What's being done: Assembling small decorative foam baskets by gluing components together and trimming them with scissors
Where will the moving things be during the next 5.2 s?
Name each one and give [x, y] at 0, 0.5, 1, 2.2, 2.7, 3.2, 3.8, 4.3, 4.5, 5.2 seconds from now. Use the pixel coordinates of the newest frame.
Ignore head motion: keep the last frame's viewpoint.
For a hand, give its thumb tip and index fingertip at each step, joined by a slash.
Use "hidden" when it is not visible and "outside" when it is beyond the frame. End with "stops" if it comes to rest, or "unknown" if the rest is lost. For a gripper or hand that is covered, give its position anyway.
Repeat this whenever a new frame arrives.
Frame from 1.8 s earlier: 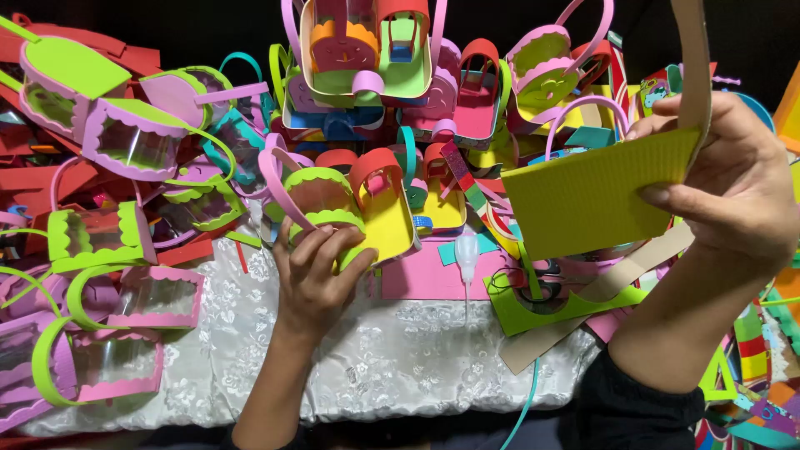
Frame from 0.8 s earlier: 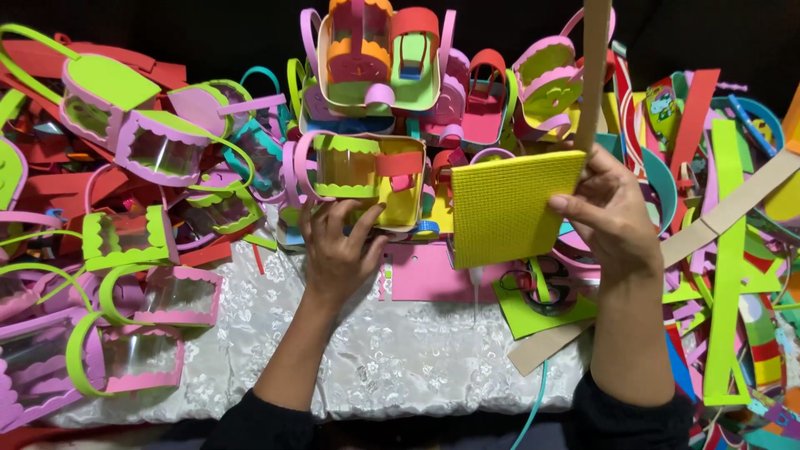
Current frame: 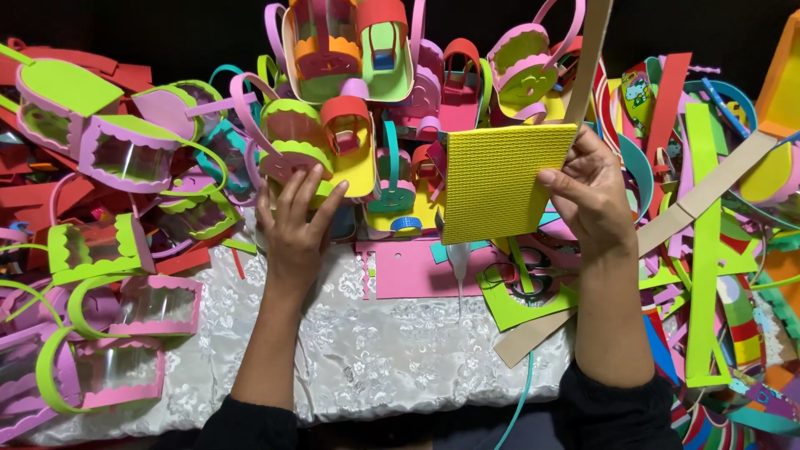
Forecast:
foam basket with yellow tray and red arch: [318, 148] [323, 158] [320, 170] stops
foam basket with yellow base and patterned strip: [505, 181] [506, 190] [477, 237] [433, 270] [433, 286] [419, 271] stops
small white glue bottle: [459, 260] [459, 260] hidden hidden [471, 238] [559, 177] [529, 214] [537, 209] [540, 213] [531, 224]
left hand: [329, 207]/[344, 184] [351, 221]/[370, 196] [421, 342]/[401, 255] [402, 322]/[396, 311] [405, 346]/[409, 327] [392, 313]/[386, 327] [397, 313]/[384, 326] [406, 313]/[385, 326] stops
right hand: [538, 172]/[548, 126] [538, 177]/[545, 129] [524, 230]/[529, 174] [451, 248]/[486, 235] [462, 250]/[468, 238] [577, 153]/[566, 154] [543, 224]/[522, 196] [568, 195]/[527, 213] [561, 201]/[530, 218] [547, 215]/[529, 227]

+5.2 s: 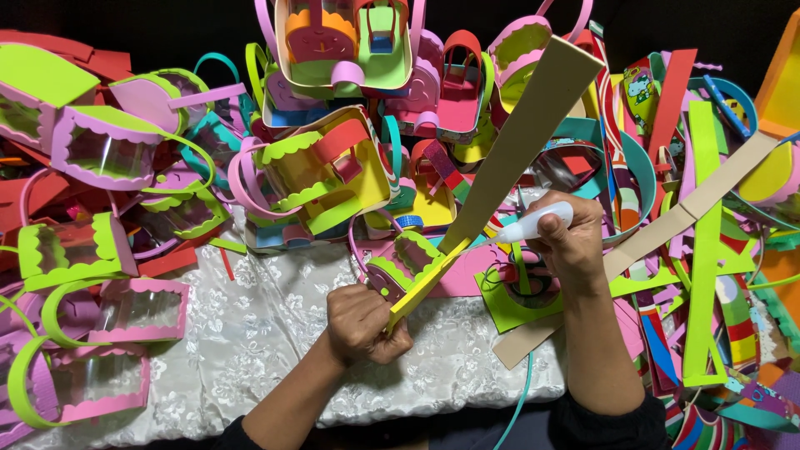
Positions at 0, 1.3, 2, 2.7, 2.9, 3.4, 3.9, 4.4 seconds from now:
small white glue bottle: [534, 224] [554, 218] [563, 219] [526, 239] [528, 238] [539, 234] [508, 256] [525, 248]
right hand: [549, 214]/[530, 226] [560, 206]/[552, 219] [575, 212]/[558, 222] [538, 237]/[516, 238] [536, 234]/[517, 237] [549, 227]/[534, 231] [516, 257]/[495, 253] [536, 250]/[513, 248]

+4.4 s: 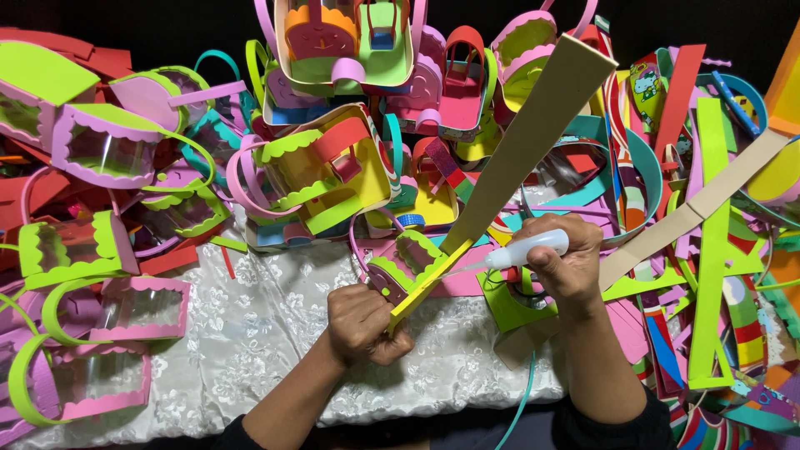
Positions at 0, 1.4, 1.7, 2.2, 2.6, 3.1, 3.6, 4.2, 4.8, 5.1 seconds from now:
small white glue bottle: [528, 249] [510, 256] [504, 261] [497, 264] [500, 264] [503, 263] [501, 265] [517, 257] [491, 249] [478, 246]
left hand: [404, 319]/[387, 328] [402, 320]/[389, 329] [402, 319]/[389, 328] [405, 320]/[392, 327] [403, 320]/[388, 328] [405, 321]/[390, 328] [407, 321]/[392, 328] [395, 317]/[392, 321] [390, 315]/[388, 309] [402, 304]/[397, 289]
right hand: [539, 251]/[515, 248] [516, 255]/[499, 256] [513, 263]/[488, 262] [507, 266]/[481, 261] [509, 267]/[484, 262] [512, 264]/[486, 262] [508, 270]/[484, 265] [503, 252]/[523, 262] [485, 248]/[468, 241] [474, 260]/[471, 253]

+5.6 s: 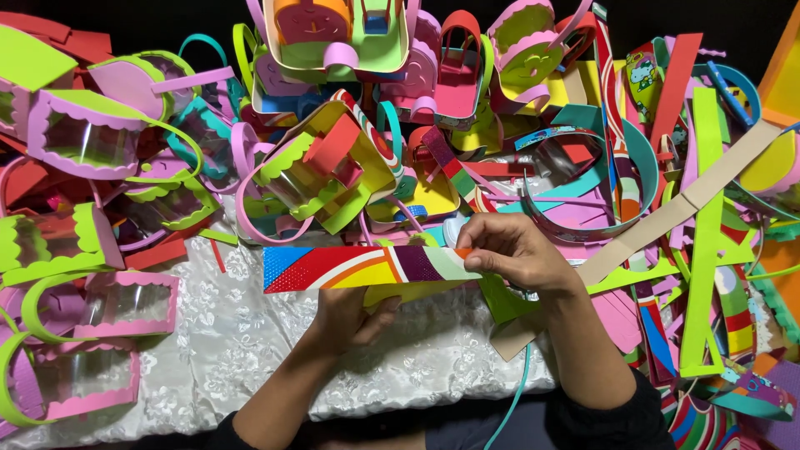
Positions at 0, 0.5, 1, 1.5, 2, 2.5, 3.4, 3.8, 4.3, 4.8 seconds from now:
left hand: [396, 302]/[391, 283] [393, 305]/[388, 281] [397, 305]/[390, 274] [396, 301]/[389, 272] [395, 301]/[388, 276] [397, 296]/[385, 275] [395, 288]/[384, 272] [397, 289]/[384, 272] [389, 285]/[384, 272] [393, 291]/[385, 261]
right hand: [462, 259]/[458, 251] [459, 264]/[457, 257] [457, 261]/[456, 252] [448, 267]/[452, 255] [443, 269]/[453, 257] [435, 272]/[454, 254] [423, 267]/[429, 235] [422, 260]/[398, 268] [429, 265]/[395, 276] [451, 272]/[383, 270]

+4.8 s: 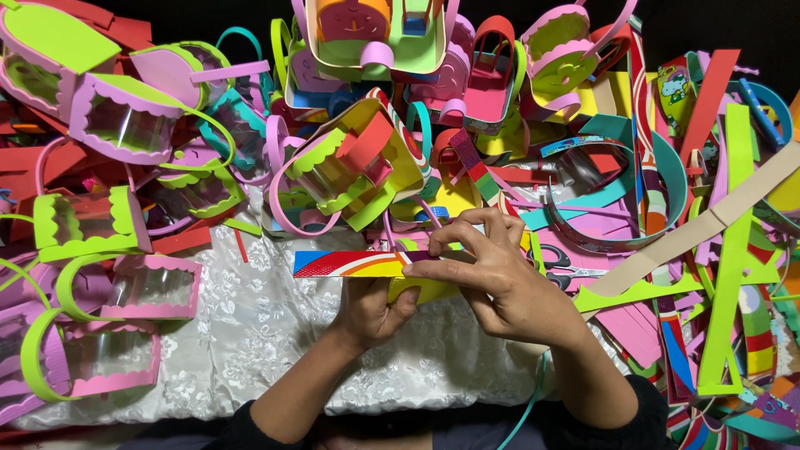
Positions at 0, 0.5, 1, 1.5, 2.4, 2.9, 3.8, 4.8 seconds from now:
foam basket with yellow base and patterned strip: [422, 266] [422, 267] [424, 267] [454, 272] [449, 265] [439, 285] [422, 277] [422, 274]
small white glue bottle: [478, 234] [478, 234] [478, 234] [478, 234] hidden hidden [544, 206] [575, 214]
left hand: [413, 292]/[406, 262] [415, 292]/[411, 267] [415, 293]/[409, 261] [353, 250]/[380, 243] [404, 325]/[388, 265] [419, 335]/[421, 300] [429, 310]/[422, 295] [430, 297]/[424, 279]
right hand: [476, 277]/[409, 270] [473, 278]/[404, 272] [464, 272]/[409, 262] [499, 285]/[486, 217] [495, 276]/[472, 249] [474, 286]/[440, 255] [544, 179]/[544, 171] [596, 199]/[571, 200]

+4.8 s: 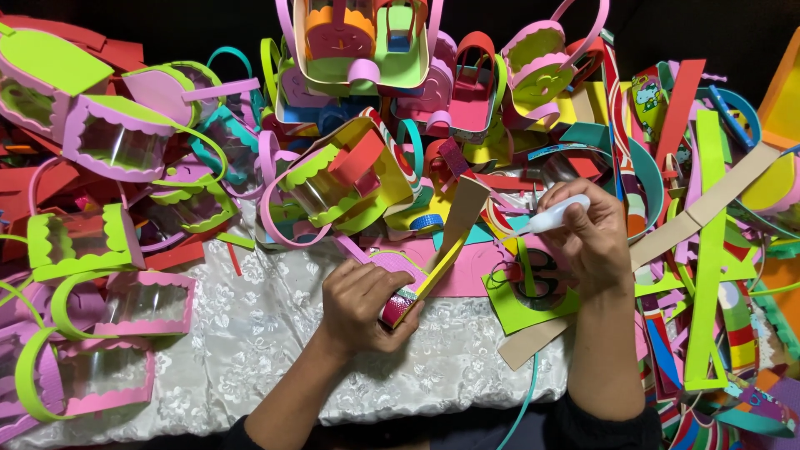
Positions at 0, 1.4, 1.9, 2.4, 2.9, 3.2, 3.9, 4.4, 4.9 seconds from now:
small white glue bottle: [556, 215] [535, 219] [543, 216] [550, 212] [557, 210] [559, 209] [476, 243] stops
right hand: [575, 200]/[552, 203] [534, 214]/[529, 212] [543, 208]/[536, 208] [546, 202]/[542, 203] [551, 202]/[547, 201] [554, 201]/[552, 200] [500, 217]/[491, 209] [480, 231]/[469, 231] [475, 237]/[467, 240]

